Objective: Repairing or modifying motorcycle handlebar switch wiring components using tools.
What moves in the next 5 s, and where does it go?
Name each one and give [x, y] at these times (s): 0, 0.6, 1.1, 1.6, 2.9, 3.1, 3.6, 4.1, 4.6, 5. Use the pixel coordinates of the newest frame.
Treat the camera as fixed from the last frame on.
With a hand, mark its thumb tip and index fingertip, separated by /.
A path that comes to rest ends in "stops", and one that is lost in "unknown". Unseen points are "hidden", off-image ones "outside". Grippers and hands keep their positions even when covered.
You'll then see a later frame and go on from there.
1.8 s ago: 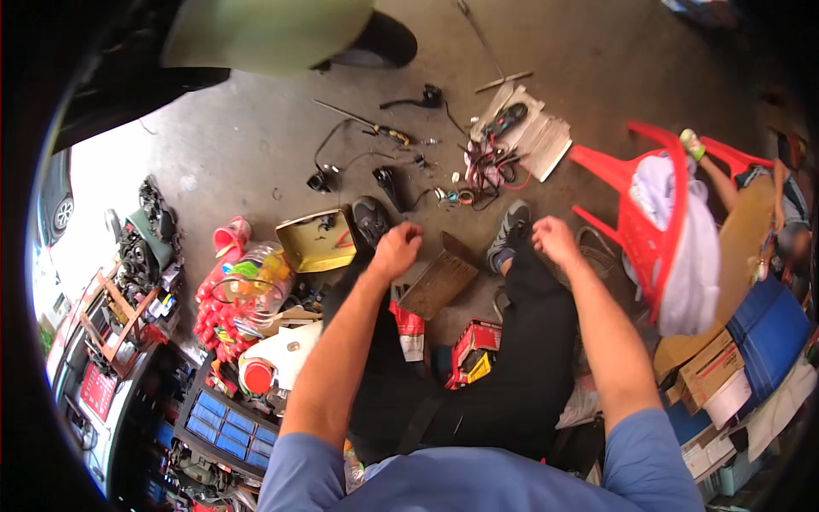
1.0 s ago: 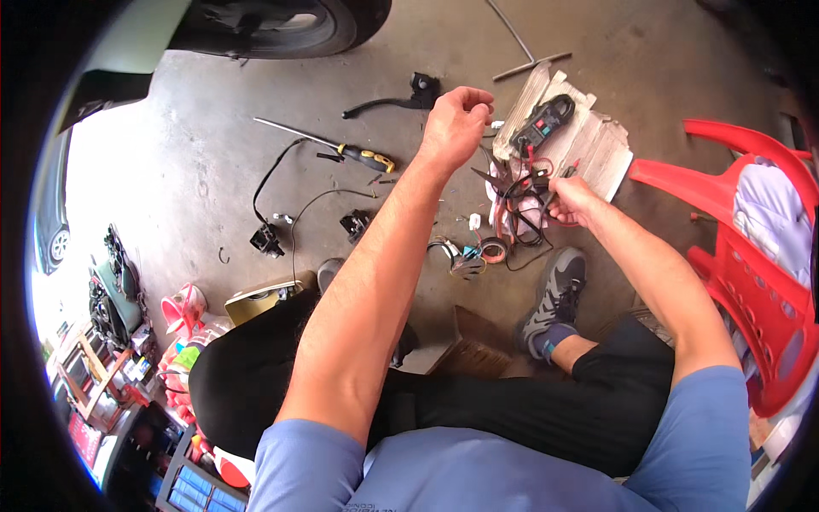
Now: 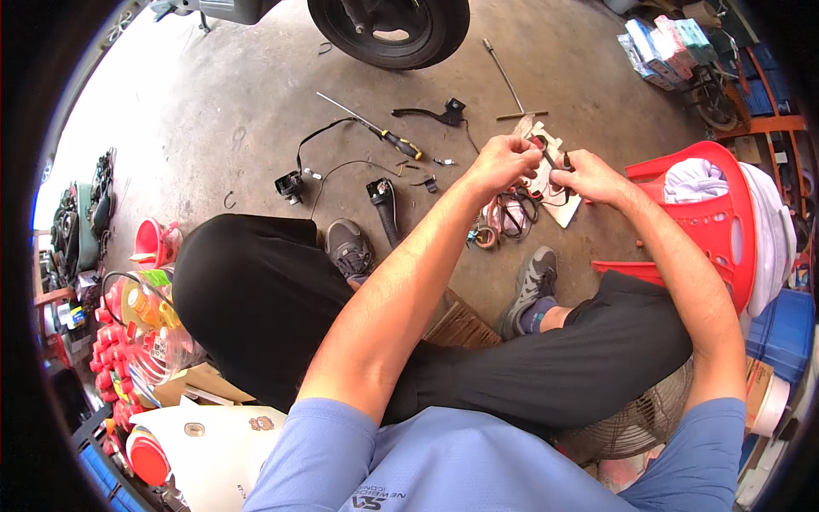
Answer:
red and black multimeter test probes: [554, 160] [571, 168] [544, 178] [513, 205] [499, 218] [498, 217] [499, 223] [498, 223] [499, 223] [495, 230]
left hand: [541, 153]/[540, 156] [513, 146]/[513, 146] [440, 219]/[440, 217] [433, 225]/[430, 227] [500, 238]/[491, 233] [495, 237]/[490, 235] [485, 246]/[482, 240] [483, 247]/[482, 241] [485, 248]/[483, 242] [485, 257]/[482, 257]
right hand: [554, 176]/[562, 183] [573, 185]/[567, 180] [537, 179]/[530, 180] [512, 217]/[502, 212] [497, 231]/[488, 224] [499, 229]/[487, 222] [503, 227]/[491, 225] stops

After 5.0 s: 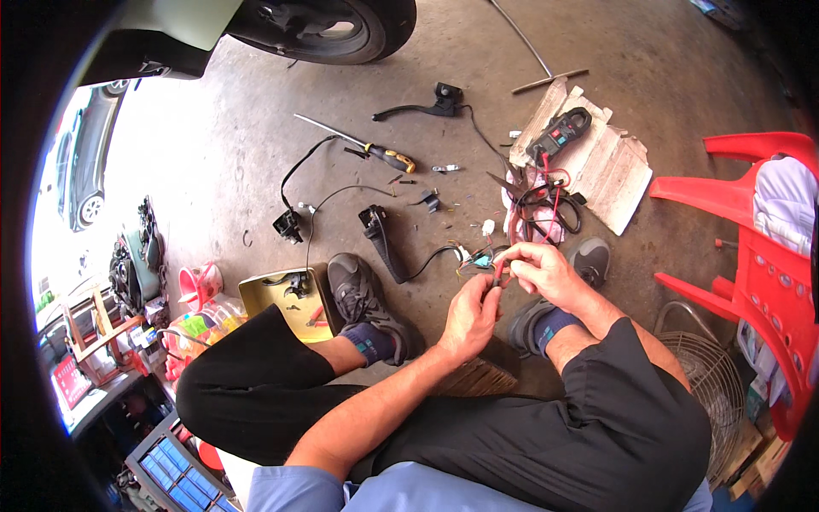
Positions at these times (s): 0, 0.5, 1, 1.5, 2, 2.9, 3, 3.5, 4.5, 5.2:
left hand: [497, 293]/[498, 289] [490, 288]/[498, 285] [490, 285]/[501, 286] [493, 283]/[501, 285] [499, 280]/[507, 282] [500, 282]/[511, 281] [501, 283]/[513, 280] [499, 275]/[512, 285] stops
right hand: [514, 265]/[499, 264] [501, 269]/[488, 255] [496, 271]/[478, 254] [492, 270]/[477, 260] [488, 261]/[478, 262] [485, 266]/[479, 262] [486, 265]/[479, 260] [497, 252]/[480, 258] [490, 268]/[483, 265] [489, 270]/[483, 264]

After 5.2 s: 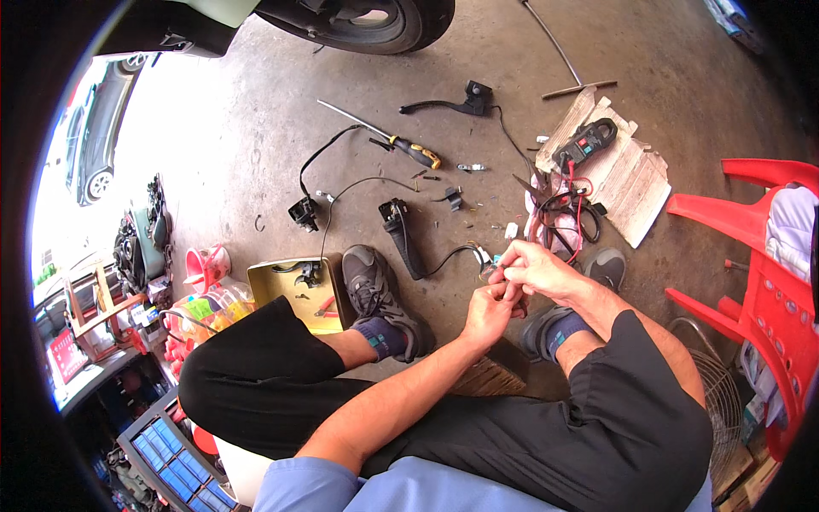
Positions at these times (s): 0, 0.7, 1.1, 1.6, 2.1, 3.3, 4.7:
black throttle grip with switch and cable: [401, 233] [401, 233] [401, 233] [401, 233] [401, 233] [401, 233] [399, 215]
left hand: [519, 282]/[528, 294] [515, 278]/[524, 288] [520, 280]/[528, 290] [511, 287]/[513, 291] [498, 267]/[494, 263] [496, 272]/[494, 267] [415, 212]/[370, 201]

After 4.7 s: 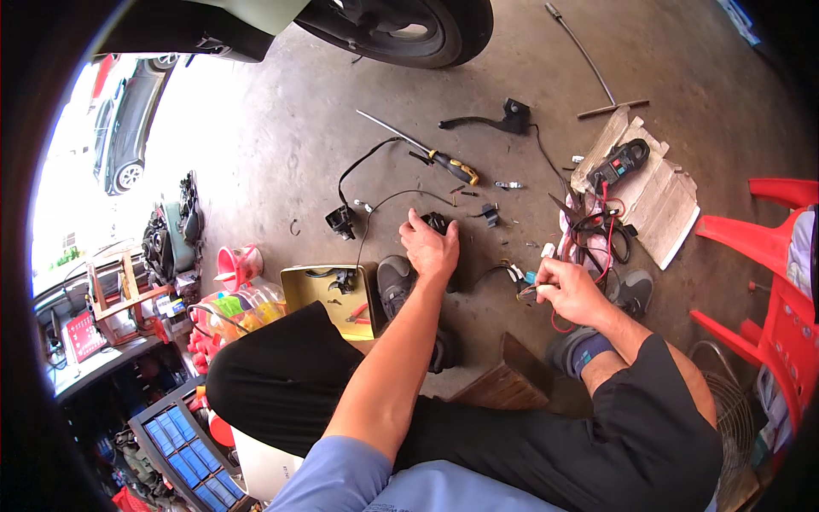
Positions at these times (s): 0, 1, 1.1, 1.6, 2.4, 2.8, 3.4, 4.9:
left hand: [452, 225]/[408, 212] [446, 230]/[419, 216] [444, 230]/[421, 219] [435, 232]/[409, 217] stops

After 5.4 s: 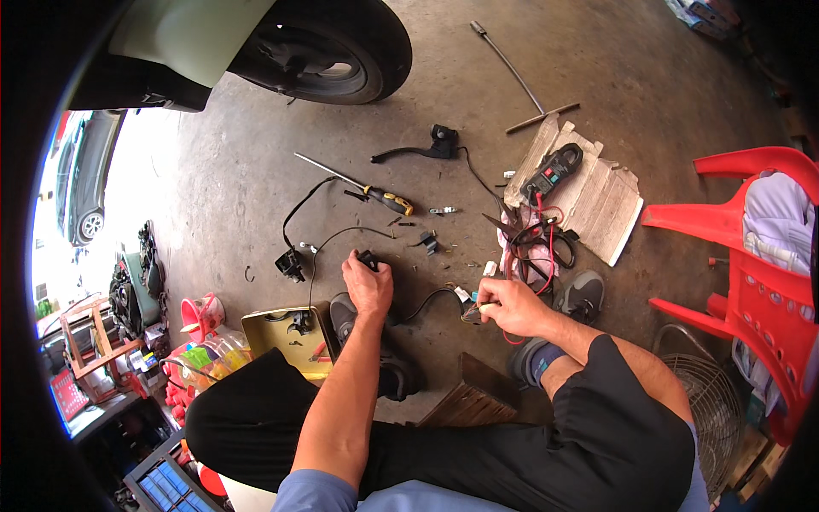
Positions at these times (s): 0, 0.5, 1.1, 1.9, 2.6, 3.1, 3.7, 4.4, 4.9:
black throttle grip with switch and cable: [369, 265] [371, 264] [392, 276] [412, 286] [418, 291] [401, 275] stops
left hand: [377, 264]/[352, 251] [381, 262]/[353, 250] [389, 259]/[377, 239] [410, 273]/[414, 245] [413, 272]/[420, 250] [396, 253]/[403, 231] [395, 250]/[401, 228] [400, 254]/[404, 233] [400, 255]/[405, 237]

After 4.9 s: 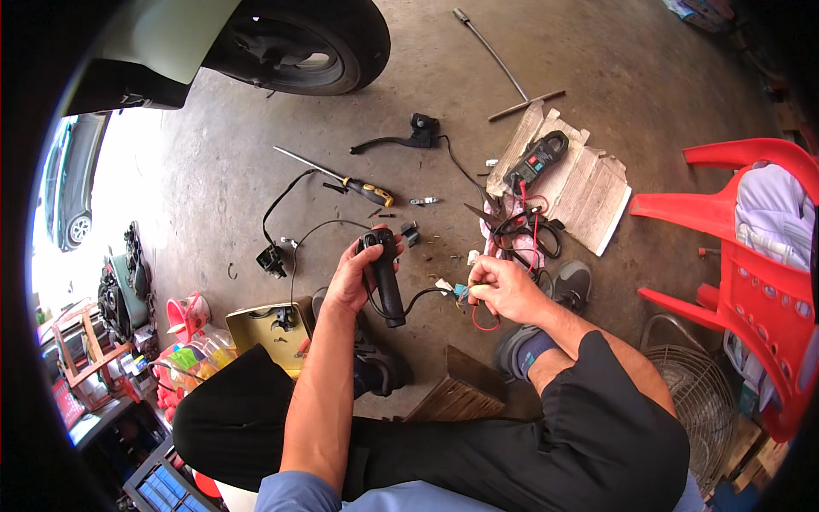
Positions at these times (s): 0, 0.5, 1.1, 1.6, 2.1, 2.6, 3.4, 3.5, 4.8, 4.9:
black throttle grip with switch and cable: [384, 270] [383, 271] [383, 271] [383, 271] [383, 272] [383, 273] [388, 276] [387, 276] [358, 263] [355, 263]

